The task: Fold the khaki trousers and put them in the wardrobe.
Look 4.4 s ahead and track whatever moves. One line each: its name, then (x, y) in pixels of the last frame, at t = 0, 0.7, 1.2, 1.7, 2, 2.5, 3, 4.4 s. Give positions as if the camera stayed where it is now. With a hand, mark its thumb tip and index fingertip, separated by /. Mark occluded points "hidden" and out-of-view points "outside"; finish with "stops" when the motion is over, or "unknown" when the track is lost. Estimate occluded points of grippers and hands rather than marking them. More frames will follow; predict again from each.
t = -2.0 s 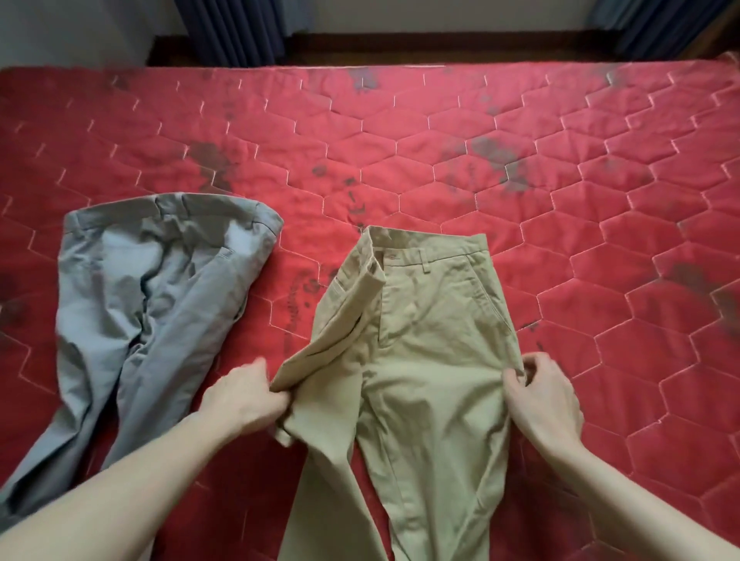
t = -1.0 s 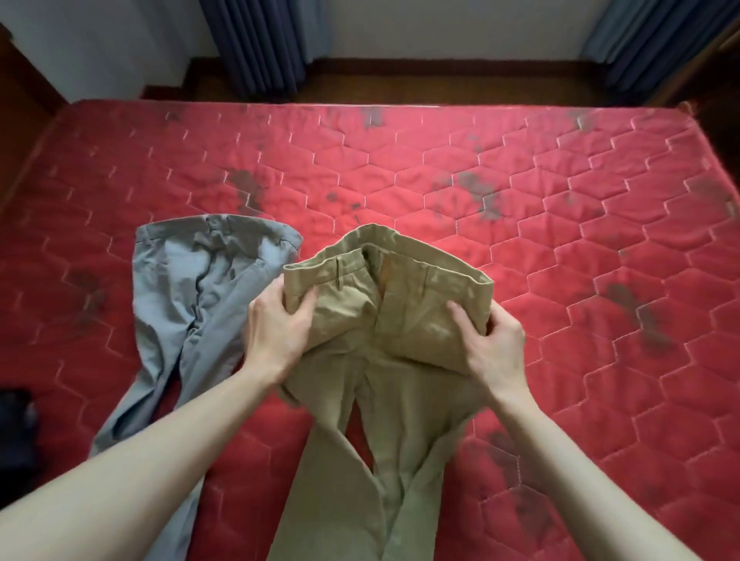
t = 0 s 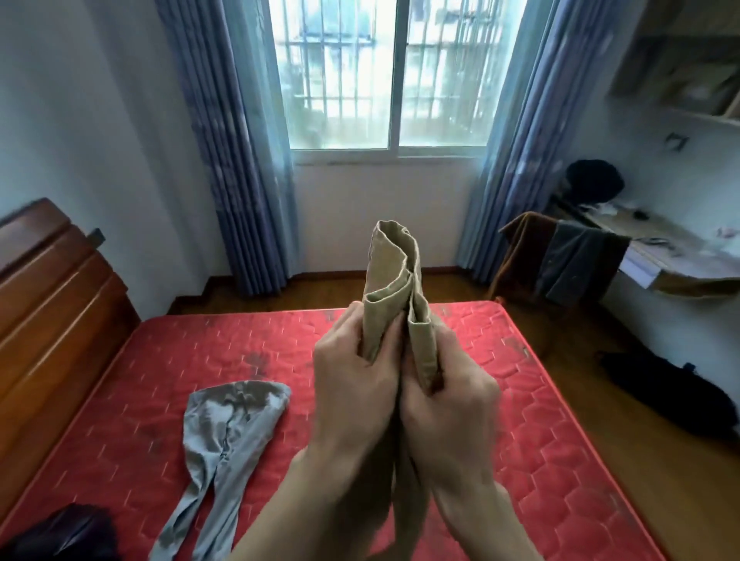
khaki trousers: (395, 335) (448, 389) (417, 427) (385, 433) (360, 384) (342, 185) (365, 370) (371, 554)
left hand: (402, 315)/(410, 326) (384, 239)/(398, 240) (403, 309)/(366, 248) (357, 354)/(341, 334) (309, 305)/(302, 301) (293, 24)/(313, 14) (326, 376)/(330, 366) outside
right hand: (407, 348)/(411, 320) (501, 248)/(560, 167) (483, 259)/(478, 276) (425, 340)/(417, 324) (383, 295)/(399, 296) (419, 23)/(412, 39) (411, 380)/(402, 366) outside

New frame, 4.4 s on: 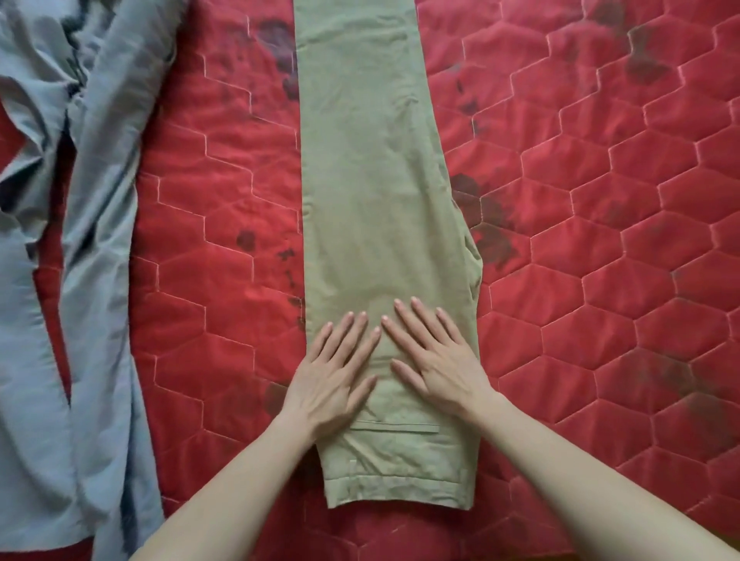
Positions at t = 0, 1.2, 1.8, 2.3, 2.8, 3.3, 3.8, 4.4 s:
khaki trousers: (382, 254) (383, 259) (376, 218) (378, 195) (371, 180) (373, 185) (376, 178) (378, 180)
left hand: (373, 374)/(372, 327) (341, 408)/(347, 371) (309, 308)/(309, 314) (315, 266)/(314, 273) (320, 276)/(305, 250) (361, 290)/(350, 236) (305, 260)/(334, 234) (302, 268)/(341, 235)
right hand: (395, 360)/(390, 316) (452, 380)/(425, 364) (441, 297)/(450, 324) (460, 281)/(459, 303) (438, 268)/(460, 243) (407, 264)/(413, 219) (488, 247)/(436, 220) (481, 231)/(428, 234)

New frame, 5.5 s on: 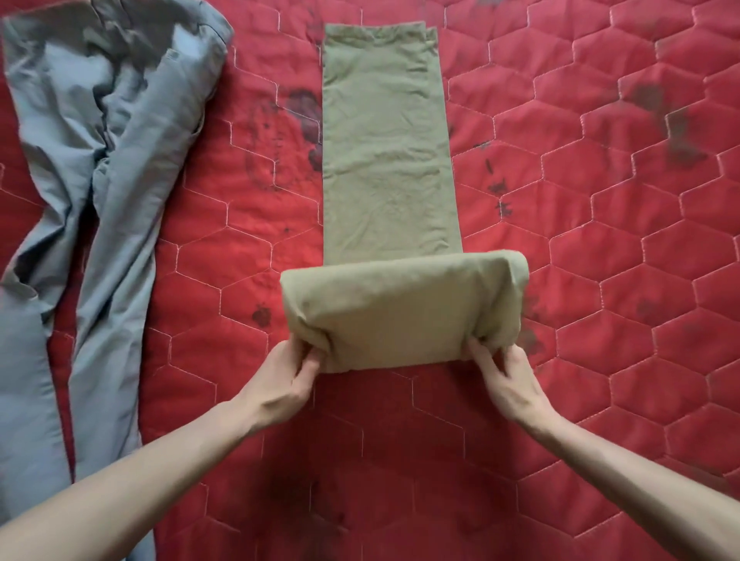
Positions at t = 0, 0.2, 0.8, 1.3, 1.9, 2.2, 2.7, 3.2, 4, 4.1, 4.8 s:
khaki trousers: (395, 260) (396, 250) (395, 246) (395, 243) (394, 247) (395, 250) (390, 302) (378, 300) (388, 305) stops
left hand: (321, 342)/(331, 348) (335, 332)/(329, 323) (361, 300)/(347, 257) (369, 301)/(362, 252) (304, 303)/(342, 276) (324, 325)/(348, 280) (314, 378)/(338, 340) (299, 312)/(316, 316) (367, 341)/(354, 292) (369, 342)/(356, 291) (297, 338)/(331, 310)
right hand: (468, 335)/(469, 356) (465, 325)/(457, 324) (442, 280)/(452, 241) (422, 278)/(444, 235) (499, 291)/(454, 274) (482, 295)/(447, 270) (493, 362)/(472, 338) (426, 322)/(447, 313) (416, 323)/(437, 277) (416, 322)/(441, 276) (497, 316)/(477, 272)

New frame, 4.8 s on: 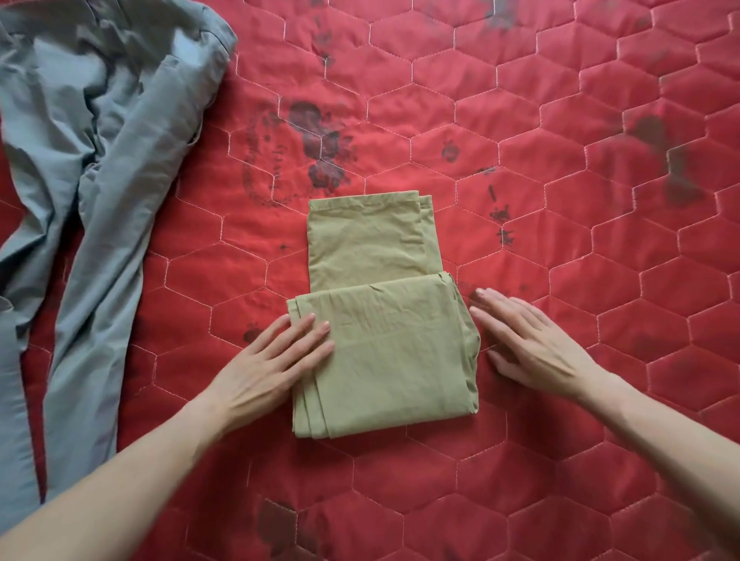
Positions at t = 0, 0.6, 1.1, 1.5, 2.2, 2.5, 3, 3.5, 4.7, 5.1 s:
khaki trousers: (382, 330) (388, 373) (374, 330) (376, 330) (373, 328) (371, 331) (387, 331) (387, 331) (289, 349) outside
left hand: (290, 362)/(327, 335) (292, 412)/(317, 367) (310, 336)/(294, 317) (363, 328)/(343, 280) (353, 335)/(331, 285) (341, 348)/(320, 293) (102, 381)/(75, 325) (181, 331)/(178, 291) (215, 347)/(213, 345) unknown
right hand: (495, 346)/(477, 303) (465, 378)/(443, 358) (428, 325)/(441, 312) (381, 314)/(392, 274) (390, 321)/(410, 272) (380, 331)/(394, 275) (226, 366)/(244, 296) (305, 317)/(323, 270) (306, 327)/(345, 303) unknown

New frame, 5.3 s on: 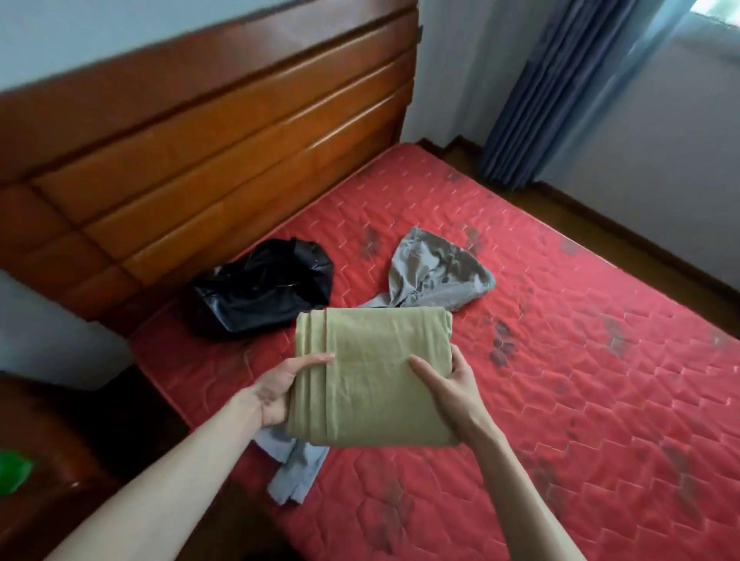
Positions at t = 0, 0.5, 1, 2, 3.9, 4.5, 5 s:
khaki trousers: (372, 376) (87, 408) outside outside hidden hidden hidden
left hand: (336, 361)/(345, 372) outside/(29, 431) outside unknown
right hand: (410, 362)/(425, 348) (103, 368)/(134, 335) outside unknown

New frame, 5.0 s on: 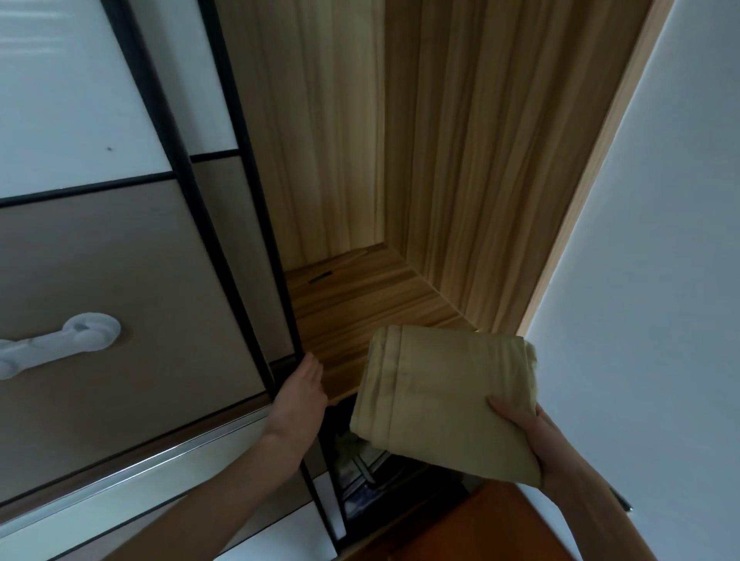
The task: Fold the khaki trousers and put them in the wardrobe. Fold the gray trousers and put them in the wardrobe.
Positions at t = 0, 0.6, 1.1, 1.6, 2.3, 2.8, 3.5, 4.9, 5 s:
khaki trousers: (449, 400) (415, 396) (392, 371) (362, 352) (356, 344) (353, 341) (381, 358) (381, 358) hidden
sliding wardrobe door: (116, 307) (22, 343) (130, 413) (130, 413) (130, 413) (130, 413) (130, 413) hidden hidden
left hand: (312, 405)/(329, 368) (266, 420)/(253, 407) (319, 368)/(344, 377) (337, 360)/(317, 358) (329, 351)/(300, 354) (345, 357)/(327, 340) (338, 358)/(324, 316) unknown
right hand: (490, 399)/(493, 391) (453, 392)/(458, 380) (425, 361)/(424, 353) (391, 328)/(412, 315) (385, 332)/(399, 315) (393, 338)/(400, 321) (412, 338)/(425, 302) unknown

